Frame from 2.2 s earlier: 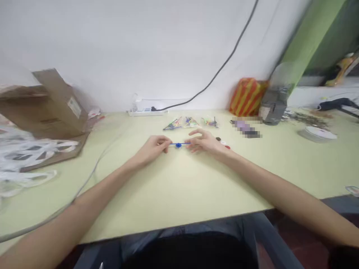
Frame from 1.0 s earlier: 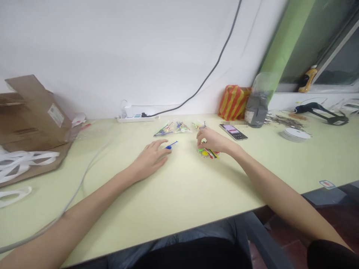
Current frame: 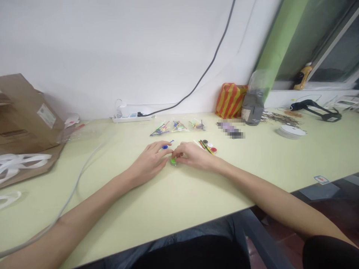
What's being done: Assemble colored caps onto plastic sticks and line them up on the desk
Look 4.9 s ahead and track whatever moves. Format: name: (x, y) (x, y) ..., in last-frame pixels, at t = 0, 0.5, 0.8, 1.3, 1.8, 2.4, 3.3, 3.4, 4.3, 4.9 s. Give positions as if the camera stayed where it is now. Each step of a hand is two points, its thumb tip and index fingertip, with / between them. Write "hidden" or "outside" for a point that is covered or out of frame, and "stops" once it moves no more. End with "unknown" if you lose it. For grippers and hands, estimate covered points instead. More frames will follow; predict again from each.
green stick: (207, 146) (207, 146) (207, 146) (208, 148) (205, 146) (178, 163) (169, 147) (170, 147) (169, 160) (169, 161)
left hand: (167, 160)/(175, 156) (170, 164)/(175, 164) (170, 164)/(175, 165) (169, 163)/(175, 165) (169, 163)/(177, 161) (170, 159)/(173, 150) (162, 153)/(155, 161) (162, 153)/(154, 162) (164, 160)/(149, 170) (166, 159)/(157, 170)
right hand: (177, 160)/(173, 163) (206, 142)/(206, 144) (207, 145)/(205, 147) (208, 146)/(206, 148) (206, 140)/(204, 143) (176, 162)/(178, 161) (175, 148)/(183, 158) (176, 146)/(181, 155) (177, 160)/(188, 164) (178, 161)/(189, 163)

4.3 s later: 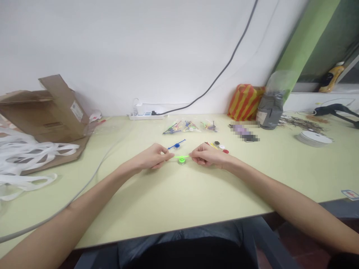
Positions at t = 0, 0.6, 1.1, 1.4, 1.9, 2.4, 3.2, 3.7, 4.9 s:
green cap: (182, 160) (182, 160) (182, 160) (182, 160) (182, 160) (182, 161) (182, 151) (181, 151) (178, 148)
green stick: (182, 157) (182, 158) (182, 159) (182, 160) (181, 159) (182, 158) (181, 149) (180, 150) (178, 147)
left hand: (177, 157)/(162, 164) (178, 156)/(169, 166) (178, 158)/(169, 164) (177, 159)/(167, 165) (177, 159)/(166, 166) (177, 159)/(169, 165) (176, 150)/(167, 158) (175, 150)/(171, 156) (175, 152)/(181, 149)
right hand: (188, 158)/(199, 163) (189, 159)/(200, 162) (193, 160)/(201, 163) (192, 160)/(200, 163) (193, 161)/(200, 163) (193, 160)/(199, 163) (188, 147)/(195, 154) (190, 148)/(187, 150) (188, 154)/(185, 155)

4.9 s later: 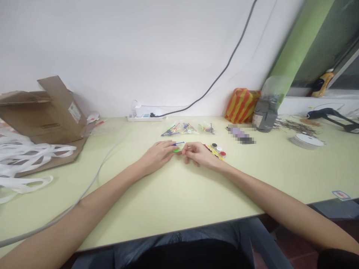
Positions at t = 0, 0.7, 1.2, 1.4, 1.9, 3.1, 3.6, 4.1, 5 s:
yellow cap: hidden (211, 154) (211, 154) (212, 154) (196, 161) (182, 163) stops
yellow stick: (215, 152) (215, 152) (215, 152) (215, 152) hidden (208, 145) (189, 160) (181, 157) (183, 161)
left hand: (173, 154)/(180, 151) (169, 154)/(179, 149) (170, 154)/(178, 149) (170, 155)/(178, 150) (171, 154)/(179, 147) (181, 160)/(190, 145) (179, 160)/(177, 165) (179, 157)/(164, 163) (180, 160)/(167, 168)
right hand: (186, 156)/(183, 157) (215, 144)/(214, 144) (214, 143)/(213, 143) (212, 150)/(213, 150) (198, 161)/(197, 162) (205, 140)/(206, 143) (184, 152)/(185, 158) (184, 153)/(195, 161) (191, 161)/(206, 161)

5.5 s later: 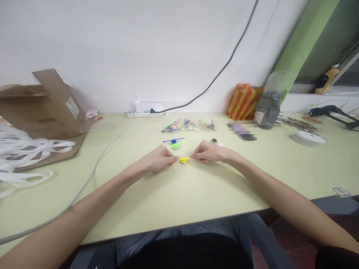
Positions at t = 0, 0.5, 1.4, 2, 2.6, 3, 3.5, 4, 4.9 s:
yellow cap: (183, 161) (183, 161) (181, 152) (177, 150) stops
yellow stick: (183, 158) (183, 159) (182, 150) (179, 149) stops
black cap: (214, 140) (214, 140) (214, 140) (214, 140) (214, 140) (214, 140) (215, 139) (214, 137) (187, 157)
left hand: (182, 159)/(167, 166) (181, 159)/(167, 167) (178, 151)/(165, 160) (175, 151)/(167, 159) (173, 149)/(164, 158) (174, 149)/(166, 160) (173, 151)/(165, 156) (171, 151)/(164, 156) (179, 161)/(177, 162)
right hand: (192, 158)/(205, 160) (193, 158)/(203, 161) (189, 148)/(197, 154) (192, 147)/(186, 144) (194, 150)/(188, 146) (195, 147)/(189, 142) (214, 139)/(212, 140) (213, 138)/(210, 138) (187, 162)/(183, 153)

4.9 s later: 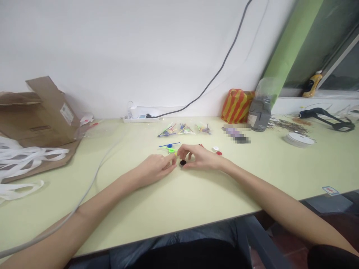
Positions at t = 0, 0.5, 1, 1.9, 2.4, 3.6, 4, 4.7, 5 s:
black stick: (207, 151) (207, 151) (207, 150) (178, 157) (178, 163) stops
left hand: (176, 166)/(174, 167) (175, 166)/(183, 163) (177, 168)/(178, 166) (175, 158)/(165, 168) (175, 163)/(159, 174) (174, 163)/(156, 174) (174, 164)/(156, 174) (174, 164)/(157, 174) (176, 166)/(159, 173)
right hand: (184, 167)/(179, 158) (208, 147)/(207, 149) (210, 149)/(207, 152) (181, 155)/(182, 161) (181, 163)/(195, 167) (183, 164)/(199, 167) (186, 163)/(197, 169) (189, 164)/(198, 168) (191, 165)/(196, 170)

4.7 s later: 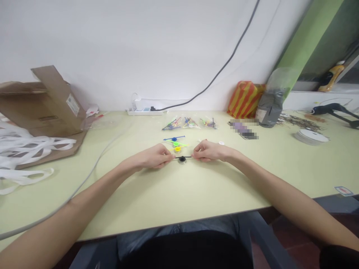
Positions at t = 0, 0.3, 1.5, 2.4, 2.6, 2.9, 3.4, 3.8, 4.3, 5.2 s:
black cap: (182, 159) (182, 159) (181, 159) (181, 152) stops
black stick: (182, 157) (183, 158) (182, 157) (182, 149) stops
white cap: (221, 143) (221, 143) (221, 143) (221, 143) (221, 143) (222, 142) (222, 141) (194, 157) (189, 164) (184, 159)
white stick: (208, 146) (208, 146) (208, 146) (208, 146) (208, 146) (208, 146) (208, 146) (208, 146) (208, 146) (182, 151)
left hand: (178, 157)/(161, 166) (179, 159)/(162, 166) (175, 156)/(161, 164) (177, 151)/(161, 163) (177, 152)/(163, 163) (177, 150)/(166, 163) (171, 141)/(159, 151) (172, 142)/(162, 153) (186, 167)/(192, 159) (175, 143)/(176, 141)
right hand: (193, 158)/(202, 162) (195, 159)/(200, 164) (190, 150)/(199, 155) (189, 145)/(197, 153) (189, 146)/(197, 154) (194, 140)/(196, 149) (222, 144)/(223, 143) (194, 159)/(196, 159) (212, 145)/(215, 147) (188, 148)/(189, 152)

